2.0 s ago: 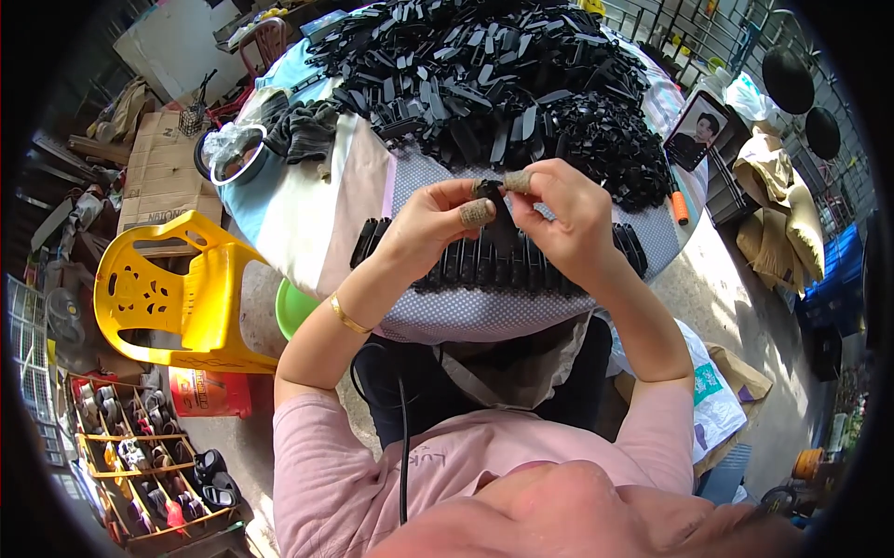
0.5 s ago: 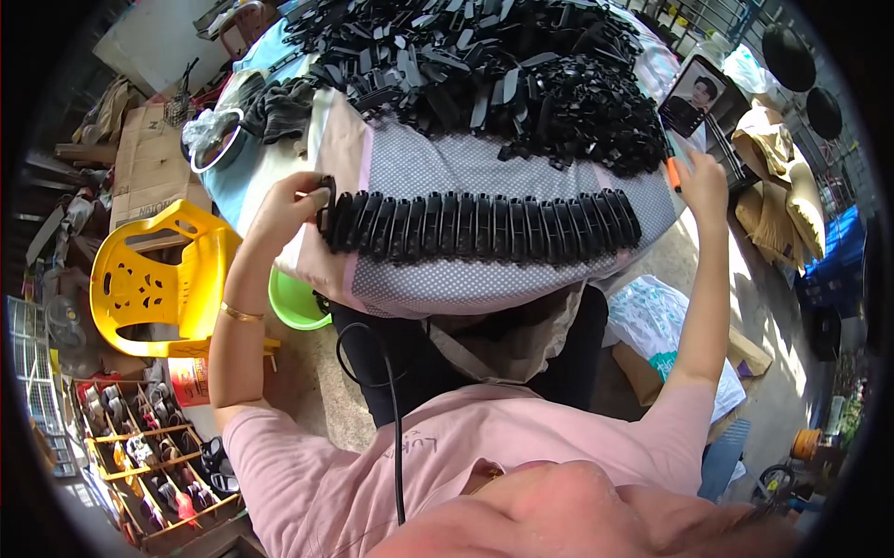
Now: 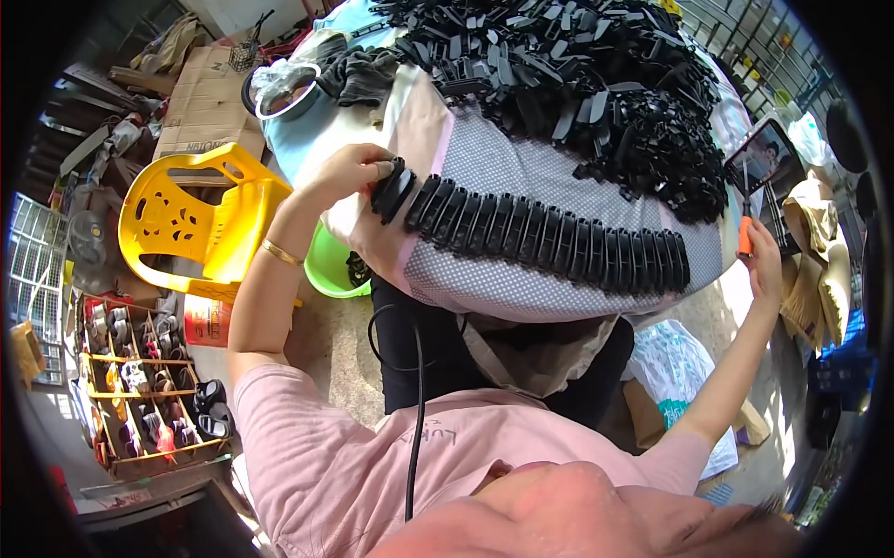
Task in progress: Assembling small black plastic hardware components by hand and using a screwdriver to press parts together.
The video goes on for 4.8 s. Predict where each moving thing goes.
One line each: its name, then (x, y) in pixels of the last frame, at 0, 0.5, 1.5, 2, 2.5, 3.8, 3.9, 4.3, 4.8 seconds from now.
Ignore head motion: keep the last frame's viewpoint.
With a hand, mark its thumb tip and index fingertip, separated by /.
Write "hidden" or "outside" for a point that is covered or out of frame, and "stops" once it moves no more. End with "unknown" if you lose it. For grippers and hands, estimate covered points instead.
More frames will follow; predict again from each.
orange-handled screwdriver: (745, 223) (756, 230) (735, 227) (725, 227) (737, 244) (723, 215) (725, 215) (728, 215) (716, 207)
left hand: (384, 170)/(390, 165) (391, 195)/(385, 181) (411, 213)/(408, 203) (402, 222)/(403, 209) (383, 188)/(383, 163) (748, 216)/(736, 185) (752, 224)/(740, 218) (739, 221)/(732, 229) (730, 213)/(730, 217)
right hand: (746, 229)/(741, 221) (756, 246)/(748, 216) (745, 209)/(722, 194) (735, 211)/(711, 197) (747, 224)/(725, 210) (707, 191)/(691, 206) (706, 193)/(693, 199) (708, 202)/(698, 200) (704, 192)/(687, 202)

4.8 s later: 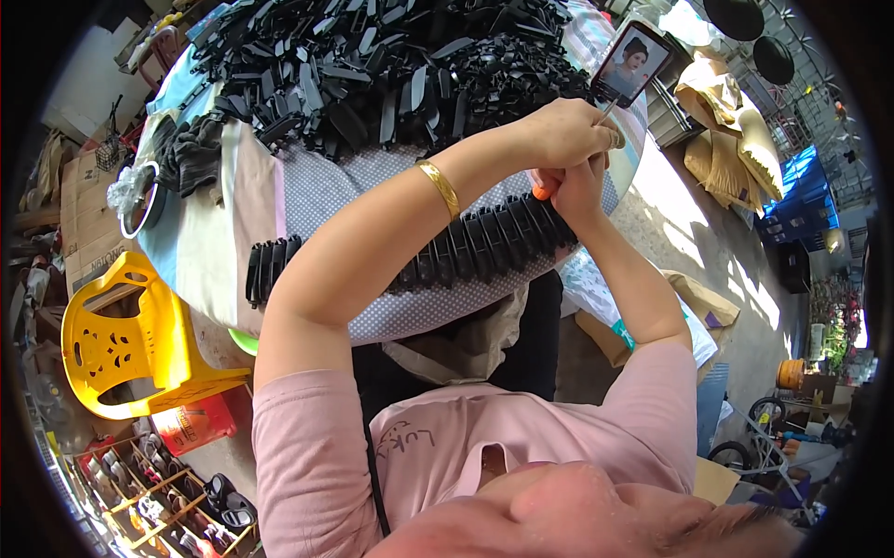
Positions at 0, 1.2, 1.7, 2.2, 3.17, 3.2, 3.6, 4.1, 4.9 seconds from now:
orange-handled screwdriver: (570, 158) (543, 157) (536, 161) (523, 159) (480, 180) (479, 178) (479, 155) (466, 167) (431, 167)
left hand: (604, 139)/(608, 141) (575, 132)/(588, 122) (555, 129)/(580, 122) (550, 128)/(568, 115) (508, 143)/(539, 135) (500, 139)/(531, 132) (515, 114)/(530, 105) (491, 131)/(514, 124) (453, 128)/(480, 119)
right hand: (564, 130)/(549, 146) (534, 133)/(524, 149) (519, 138)/(510, 163) (512, 132)/(499, 157) (471, 154)/(470, 177) (462, 155)/(463, 178) (456, 135)/(454, 156) (445, 149)/(443, 168) (405, 149)/(413, 179)

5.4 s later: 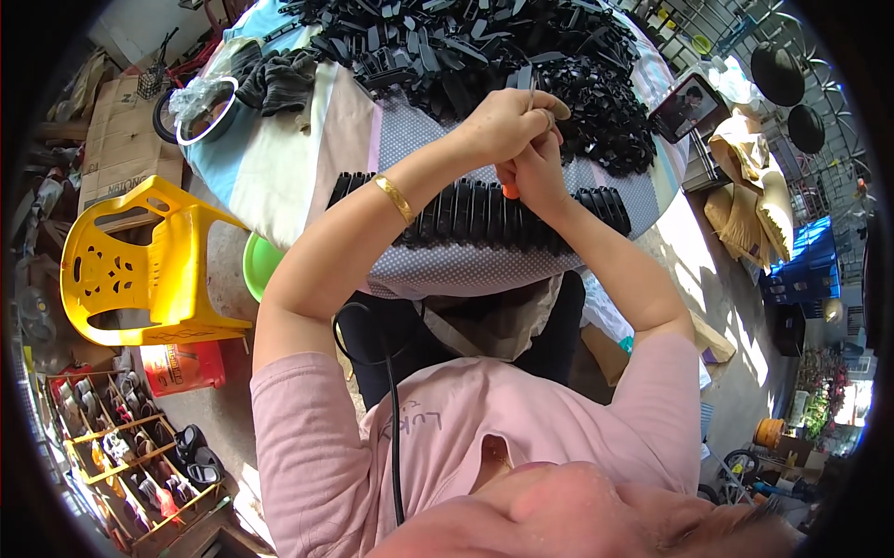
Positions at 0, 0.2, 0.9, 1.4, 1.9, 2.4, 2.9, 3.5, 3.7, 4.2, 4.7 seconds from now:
orange-handled screwdriver: (520, 145) (504, 142) (484, 138) (478, 135) (484, 137) (473, 135) (450, 132) (433, 137) (435, 137) (419, 136) (396, 136)
left hand: (541, 118)/(560, 116) (525, 116)/(549, 114) (503, 111)/(528, 108) (491, 107)/(522, 104) (500, 103)/(527, 99) (492, 105)/(514, 104) (463, 104)/(492, 101) (440, 110)/(472, 101) (443, 108)/(474, 102) (434, 103)/(461, 99) (406, 107)/(437, 97)
right hand: (505, 123)/(504, 153) (489, 126)/(488, 151) (466, 126)/(468, 152) (460, 119)/(462, 147) (467, 112)/(468, 140) (457, 115)/(454, 137) (433, 118)/(434, 142) (413, 125)/(418, 148) (413, 123)/(418, 147) (397, 121)/(405, 146) (377, 125)/(387, 150)

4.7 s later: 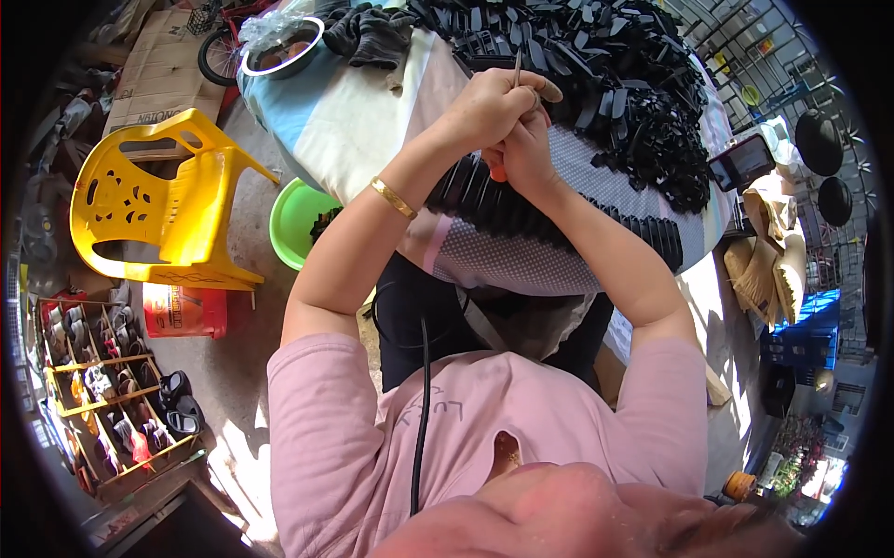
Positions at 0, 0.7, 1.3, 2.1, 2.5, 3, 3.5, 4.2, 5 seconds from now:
orange-handled screwdriver: (507, 123) (519, 123) (496, 111) (470, 96) (466, 101) (445, 93) (488, 125) stops
stacked bunch of black plastic clips: (468, 191) (468, 191) (468, 191) (468, 191) (468, 191) (468, 191) (489, 192) (553, 247) (560, 306)
left hand: (519, 98)/(545, 97) (533, 97)/(559, 98) (514, 88)/(540, 91) (485, 70)/(513, 70) (484, 76)/(507, 77) (470, 63)/(488, 53) (477, 199)/(458, 147) (530, 275)/(537, 217) (537, 342)/(546, 339)
right hand: (489, 106)/(493, 133) (502, 99)/(501, 128) (485, 91)/(487, 122) (449, 83)/(456, 111) (450, 80)/(455, 108) (423, 76)/(432, 106) (484, 176)/(492, 138) (574, 279)/(603, 229) (576, 330)/(580, 311)

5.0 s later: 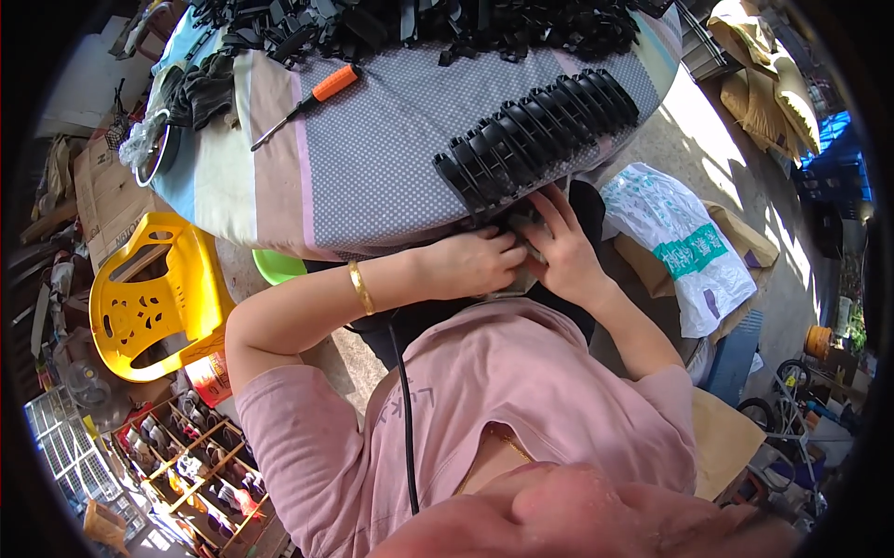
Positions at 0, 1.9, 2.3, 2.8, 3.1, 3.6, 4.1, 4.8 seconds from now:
orange-handled screwdriver: (307, 103) (307, 103) (331, 107) (554, 67) (533, 35) (520, 34) stops
black plastic clip: hidden hidden hidden hidden (394, 41) (443, 71) (457, 79) (462, 79)
left hand: (490, 280)/(501, 271) (338, 30)/(341, 14) (341, 35)/(366, 17) (354, 49)/(362, 24) (377, 55)/(377, 32) (450, 85)/(450, 35) (460, 77)/(456, 49) (450, 72)/(469, 51)
right hand: (532, 249)/(522, 228) (371, 138)/(355, 119) (348, 106)/(342, 91) (567, 84)/(567, 71) (544, 49)/(547, 35) (578, 22)/(586, 17) (517, 8)/(517, 3) (485, 59)/(475, 49)

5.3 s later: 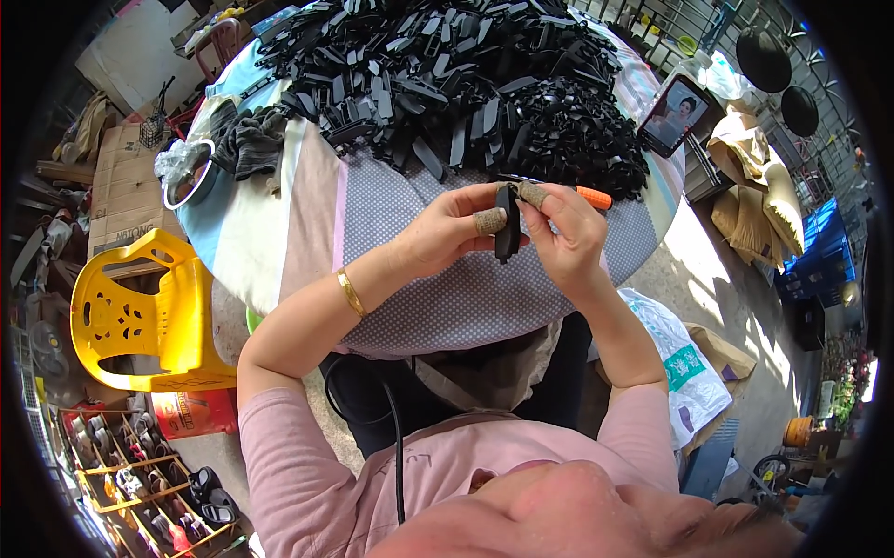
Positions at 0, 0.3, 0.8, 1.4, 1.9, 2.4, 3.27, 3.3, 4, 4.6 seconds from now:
black plastic clip: (507, 222) (506, 225) (505, 225) (505, 254) stops
black plastic clip: hidden hidden hidden hidden (465, 176) (482, 195) (488, 202) (488, 202) (488, 200) (526, 242)
left hand: (500, 212)/(519, 192) (500, 214)/(520, 194) (506, 218)/(520, 199) (421, 172)/(441, 154) (457, 157)/(465, 162) (481, 189)/(490, 171) (486, 192)/(491, 178) (486, 191)/(492, 178) (484, 189)/(495, 178) (467, 151)/(443, 124)
right hand: (523, 203)/(524, 189) (522, 209)/(524, 194) (509, 238)/(519, 215) (540, 205)/(546, 188) (571, 160)/(568, 147) (507, 174)/(495, 164) (509, 186)/(510, 175) (508, 186)/(510, 175) (495, 212)/(501, 194) (515, 246)/(522, 226)

